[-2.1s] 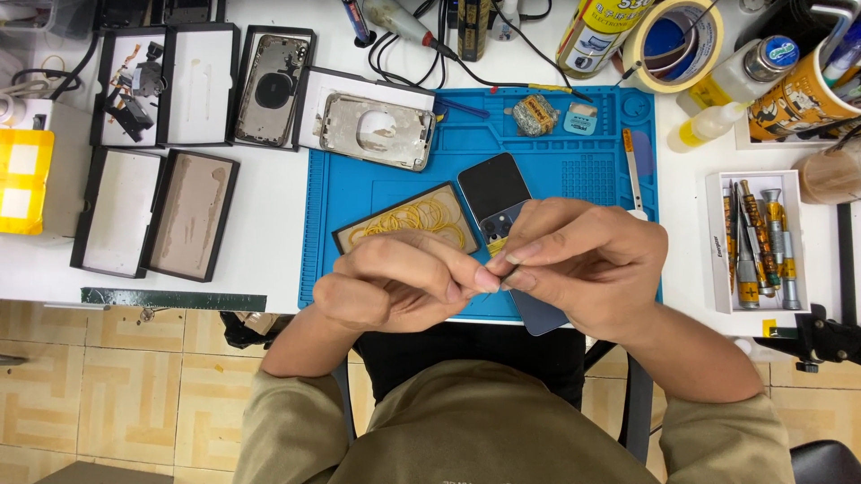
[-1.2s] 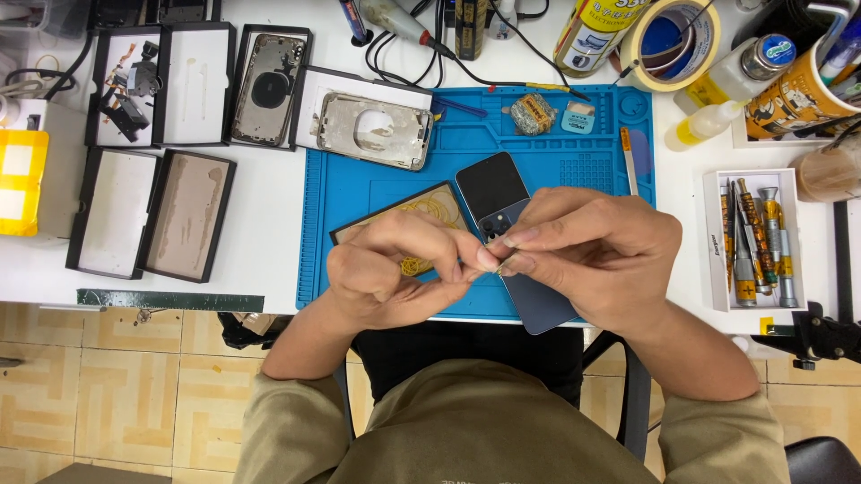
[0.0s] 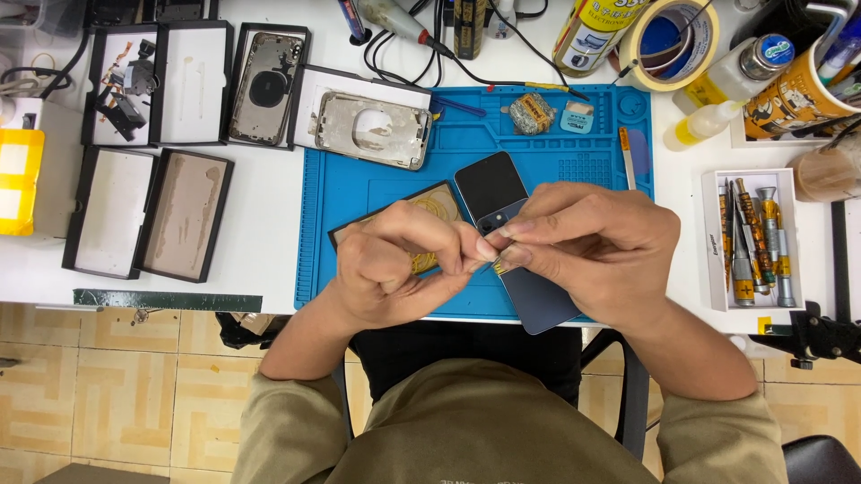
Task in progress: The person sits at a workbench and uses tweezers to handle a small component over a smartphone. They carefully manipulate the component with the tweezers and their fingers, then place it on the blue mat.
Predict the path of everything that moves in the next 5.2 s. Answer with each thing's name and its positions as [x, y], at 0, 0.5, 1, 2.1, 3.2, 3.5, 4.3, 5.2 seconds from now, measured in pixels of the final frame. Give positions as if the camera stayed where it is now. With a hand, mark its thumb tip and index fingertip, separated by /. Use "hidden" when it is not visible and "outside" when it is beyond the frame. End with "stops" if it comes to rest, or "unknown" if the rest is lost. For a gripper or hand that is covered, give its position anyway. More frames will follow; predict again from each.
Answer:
small flat metal blade: [500, 254] [501, 253] [499, 251] [501, 249] [503, 246] [508, 274] [536, 176] [488, 295]
left hand: [479, 277]/[394, 283] [478, 273]/[402, 283] [485, 265]/[402, 283] [487, 262]/[406, 277] [488, 255]/[414, 268] [429, 296]/[441, 289] [415, 175]/[381, 188] [457, 299]/[378, 312]
right hand: [506, 263]/[520, 234] [506, 263]/[519, 234] [506, 259]/[518, 232] [508, 255]/[519, 230] [511, 252]/[521, 222] [516, 278]/[525, 251] [536, 164]/[536, 158] [499, 294]/[505, 279]

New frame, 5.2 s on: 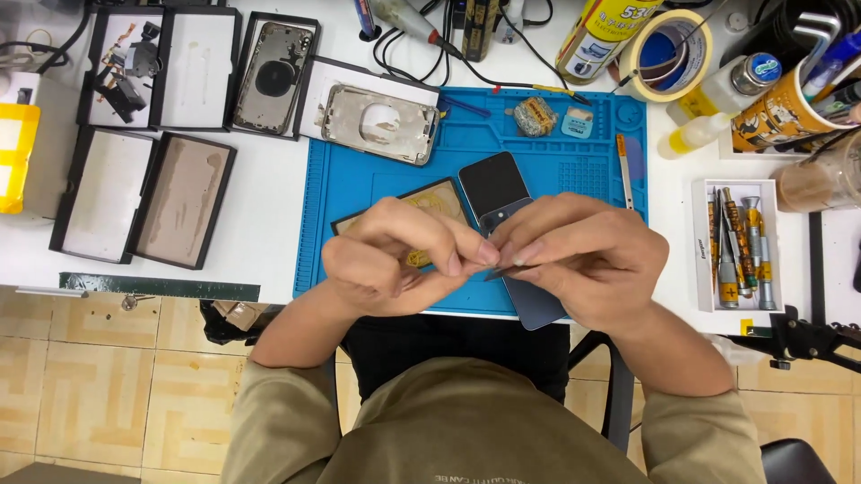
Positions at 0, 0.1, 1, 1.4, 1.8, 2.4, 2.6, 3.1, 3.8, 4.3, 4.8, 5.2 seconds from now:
left hand: [473, 277]/[399, 284] [425, 293]/[438, 286] [466, 291]/[417, 302] [483, 292]/[403, 299] [482, 284]/[406, 295] [498, 290]/[414, 316] [499, 281]/[427, 305] [491, 266]/[423, 283] [490, 270]/[420, 284] [489, 282]/[414, 283] [475, 273]/[387, 273] [484, 274]/[400, 287]
right hand: [516, 272]/[524, 256] [515, 271]/[522, 257] [515, 277]/[527, 257] [509, 275]/[525, 254] [508, 276]/[520, 252] [513, 278]/[524, 258] [510, 270]/[521, 250] [509, 262]/[515, 241] [511, 258]/[517, 237] [515, 267]/[516, 244] [534, 282]/[534, 265] [510, 264]/[514, 229]

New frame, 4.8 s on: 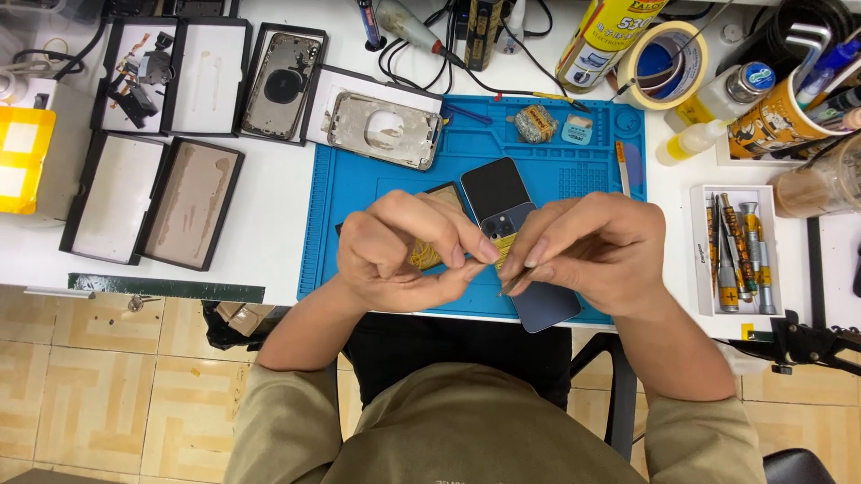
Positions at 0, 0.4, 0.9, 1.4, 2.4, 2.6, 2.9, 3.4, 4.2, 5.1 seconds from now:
small flat metal blade: [518, 280] [502, 264] [500, 275] [501, 263] [507, 265] [507, 265] [508, 265] [507, 271] [502, 300] hidden
left hand: [479, 269]/[394, 266] [487, 270]/[406, 281] [426, 277]/[464, 272] [501, 277]/[405, 283] [441, 290]/[481, 275] [442, 290]/[482, 276] [439, 291]/[479, 278] [426, 294]/[467, 290] [450, 313]/[423, 338] [476, 445]/[368, 453]
right hand: [536, 277]/[536, 261] [512, 261]/[516, 227] [510, 276]/[526, 241] [517, 259]/[529, 242] [522, 263]/[537, 243] [521, 266]/[539, 247] [522, 267]/[536, 247] [523, 270]/[531, 250] [517, 300]/[526, 282] outside

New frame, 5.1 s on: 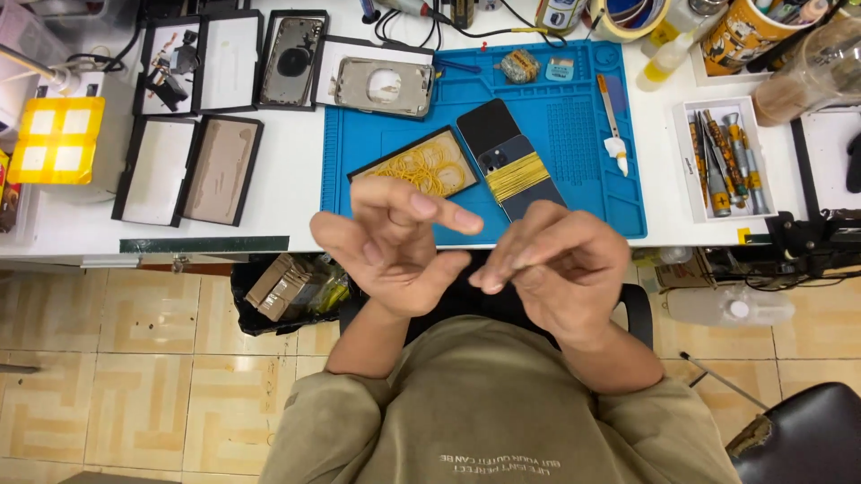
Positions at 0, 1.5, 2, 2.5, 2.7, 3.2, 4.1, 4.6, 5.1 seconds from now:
small flat metal blade: hidden [489, 323] [493, 324] [495, 321] [498, 316] [578, 317] [541, 285] [555, 271] [555, 291]
left hand: [463, 251]/[374, 257] [489, 326]/[395, 356] [462, 335]/[401, 372] [489, 333]/[411, 368] [492, 322]/[414, 365] [484, 314]/[401, 301] [495, 292]/[433, 322] [484, 296]/[461, 322] [478, 319]/[452, 348]
right hand: [517, 272]/[523, 265] [504, 311]/[511, 296] [511, 312]/[512, 297] [513, 312]/[518, 300] [516, 307]/[519, 299] [582, 301]/[580, 294] [558, 277]/[562, 262] [565, 266]/[573, 260] [560, 284]/[564, 280]

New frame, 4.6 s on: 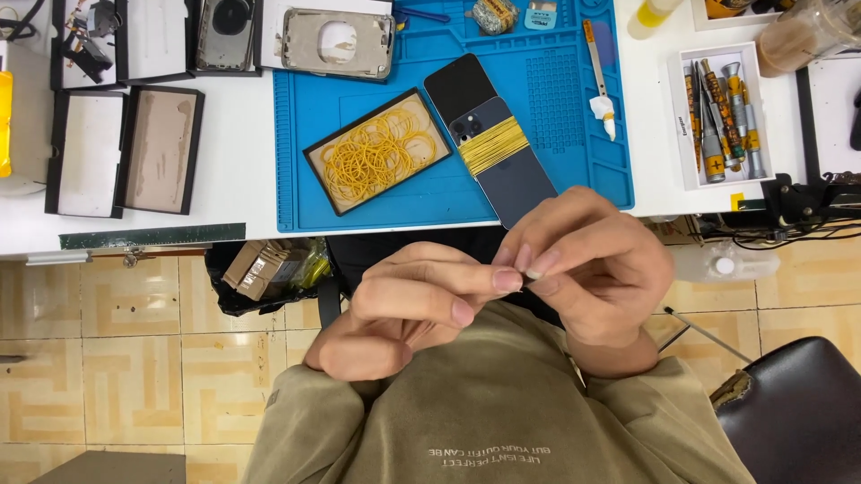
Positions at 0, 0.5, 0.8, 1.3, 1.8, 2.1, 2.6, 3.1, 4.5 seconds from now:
small flat metal blade: [525, 280] [524, 304] [524, 296] [520, 303] [517, 308] [515, 305] [506, 307] [502, 304] [536, 172]
left hand: [443, 309]/[414, 347] [430, 349]/[402, 381] [406, 360]/[403, 386] [403, 381]/[413, 403] [404, 377]/[406, 412] [426, 385]/[401, 418] [423, 370]/[390, 400] [446, 332]/[390, 381] [428, 220]/[360, 228]
right hand: [537, 273]/[545, 267] [530, 296]/[534, 292] [531, 289]/[526, 285] [526, 296]/[524, 290] [527, 302]/[522, 294] [523, 300]/[522, 289] [514, 301]/[514, 291] [514, 294]/[512, 287] [550, 151]/[544, 134]

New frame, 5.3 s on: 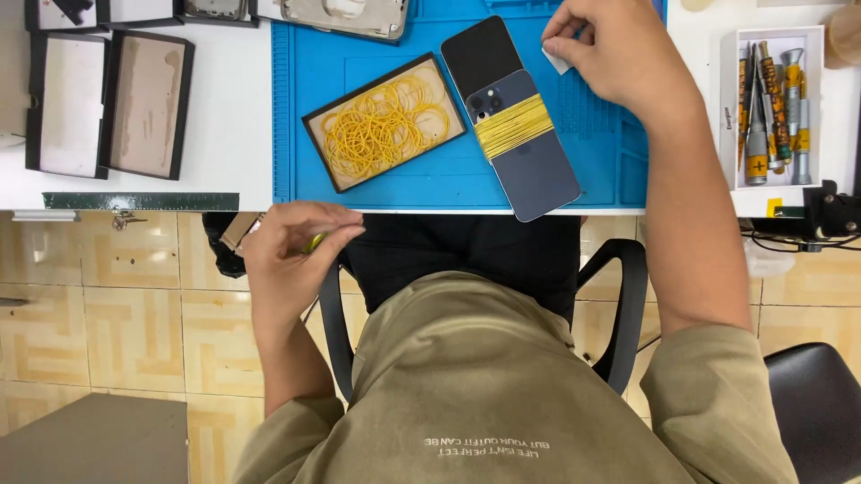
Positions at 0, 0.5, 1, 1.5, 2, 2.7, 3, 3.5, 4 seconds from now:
left hand: [366, 231]/[339, 217] [447, 175]/[431, 163] [379, 238]/[371, 231] [377, 247]/[311, 180] [501, 249]/[503, 173] [541, 280]/[505, 247] [571, 280]/[513, 258] [508, 215]/[500, 179] [492, 201]/[499, 202]

